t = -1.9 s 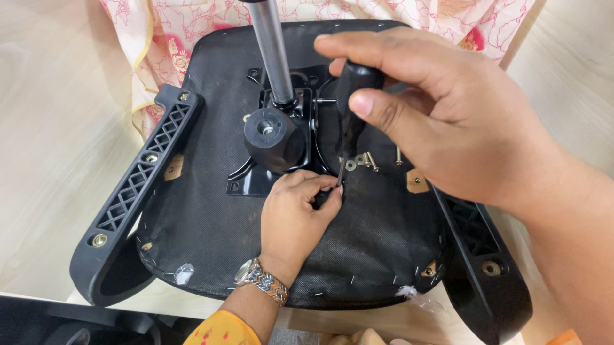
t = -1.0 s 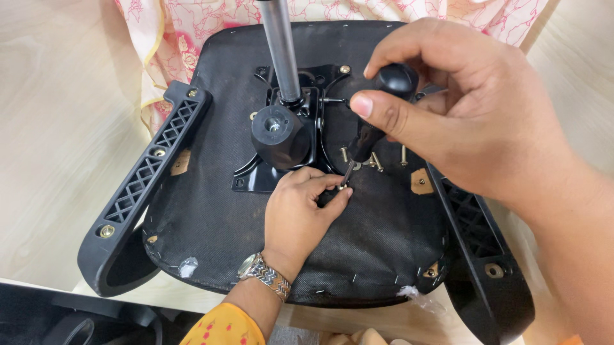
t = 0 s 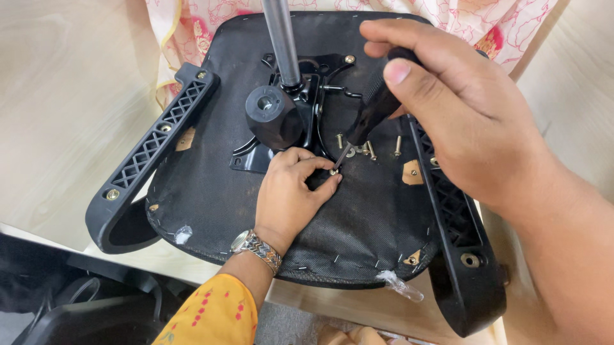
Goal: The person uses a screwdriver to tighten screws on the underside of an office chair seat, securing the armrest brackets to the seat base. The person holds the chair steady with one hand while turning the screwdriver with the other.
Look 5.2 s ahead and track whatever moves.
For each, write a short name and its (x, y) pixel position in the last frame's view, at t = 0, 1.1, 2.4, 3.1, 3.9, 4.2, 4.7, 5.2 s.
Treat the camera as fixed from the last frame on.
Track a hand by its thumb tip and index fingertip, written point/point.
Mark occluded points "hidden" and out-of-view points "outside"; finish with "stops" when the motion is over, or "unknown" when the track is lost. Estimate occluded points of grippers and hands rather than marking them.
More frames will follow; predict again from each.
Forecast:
black-handled screwdriver: (374, 111) (370, 111) (357, 112) (344, 120) (363, 115) (360, 119) (360, 112) (354, 114)
right hand: (393, 70)/(370, 38) (376, 70)/(384, 44) (356, 92)/(366, 38) (343, 112)/(345, 57) (384, 108)/(353, 59) (356, 102)/(361, 48) (361, 82)/(375, 35) (373, 93)/(354, 53)

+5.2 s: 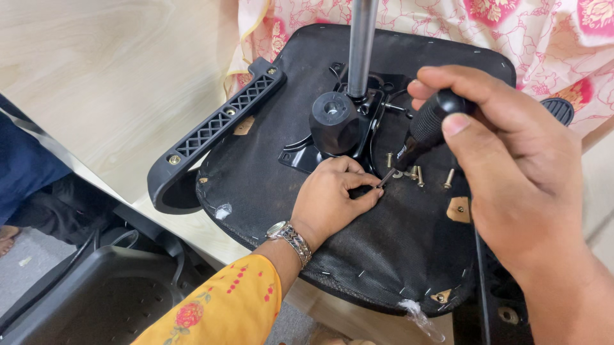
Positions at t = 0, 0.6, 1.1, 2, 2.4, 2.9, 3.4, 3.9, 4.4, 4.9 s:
black-handled screwdriver: (419, 137) (410, 146) (422, 144) (412, 142) (423, 152) (434, 147) (422, 143) (417, 140) (429, 131) (405, 146)
right hand: (444, 121)/(433, 80) (413, 135)/(430, 96) (431, 129)/(438, 83) (421, 131)/(419, 97) (426, 122)/(436, 104) (422, 129)/(444, 97) (431, 132)/(427, 82) (418, 116)/(422, 66) (435, 105)/(448, 78) (400, 129)/(405, 102)

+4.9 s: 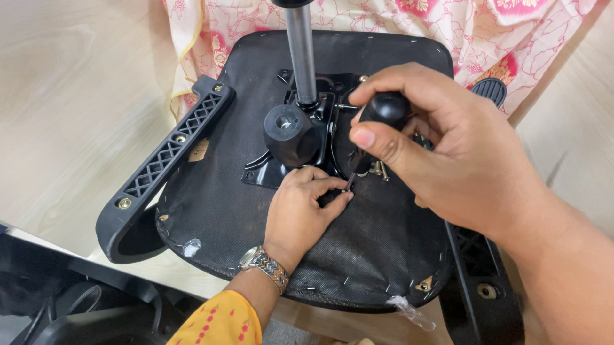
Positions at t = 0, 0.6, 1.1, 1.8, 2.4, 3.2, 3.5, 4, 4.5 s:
black-handled screwdriver: (366, 149) (389, 135) (391, 133) (396, 149) (389, 148) (385, 143) (388, 145) (389, 141) (396, 154)
right hand: (358, 133)/(358, 105) (404, 104)/(397, 89) (395, 99)/(390, 80) (384, 110)/(392, 122) (373, 133)/(405, 116) (386, 127)/(390, 101) (375, 127)/(393, 102) (379, 127)/(388, 87) (381, 113)/(442, 128)

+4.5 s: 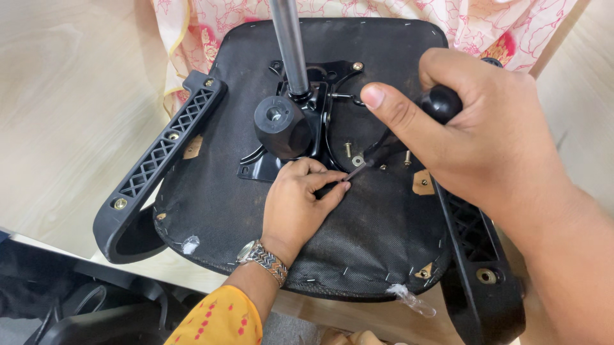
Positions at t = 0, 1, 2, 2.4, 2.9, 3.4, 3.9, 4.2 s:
black-handled screwdriver: (391, 142) (390, 123) (385, 129) (385, 132) (388, 142) (380, 129) (386, 135) (385, 139)
right hand: (375, 100)/(437, 113) (390, 73)/(391, 72) (376, 103)/(390, 90) (396, 116)/(377, 109) (377, 120)/(402, 123) (376, 98)/(378, 95) (373, 106)/(379, 100) (373, 126)/(380, 117)

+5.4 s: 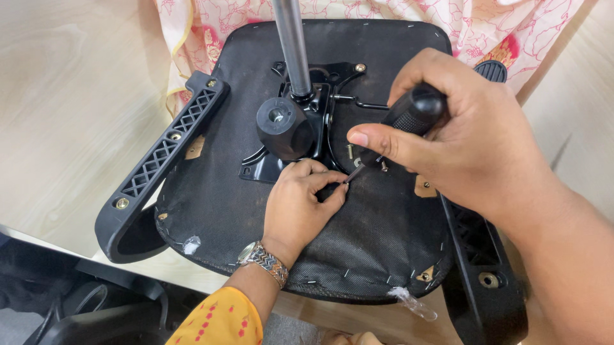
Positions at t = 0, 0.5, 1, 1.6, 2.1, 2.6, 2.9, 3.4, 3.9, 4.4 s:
black-handled screwdriver: (395, 129) (385, 129) (371, 129) (377, 137) (369, 154) (383, 142) (385, 145) (373, 142) (391, 142) (375, 124)
right hand: (372, 144)/(403, 113) (382, 107)/(379, 72) (376, 123)/(361, 58) (354, 150)/(364, 112) (364, 177)/(342, 143) (366, 136)/(375, 124) (372, 126)/(387, 122) (350, 163)/(352, 134) (353, 159)/(374, 147) (360, 134)/(364, 80)

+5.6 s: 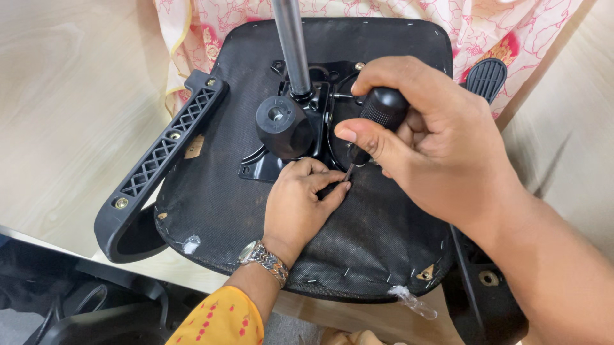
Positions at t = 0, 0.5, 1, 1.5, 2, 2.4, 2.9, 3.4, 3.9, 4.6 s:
black-handled screwdriver: (370, 131) (381, 127) (385, 130) (387, 125) (362, 122) (357, 127) (369, 115) (372, 125) (387, 121) (470, 116)
right hand: (349, 134)/(367, 96) (350, 118)/(376, 108) (366, 85)/(388, 91) (396, 97)/(387, 79) (361, 105)/(352, 84) (342, 96)/(354, 81) (347, 71)/(347, 78) (345, 57)/(369, 106) (386, 25)/(396, 68) (521, 43)/(517, 79)

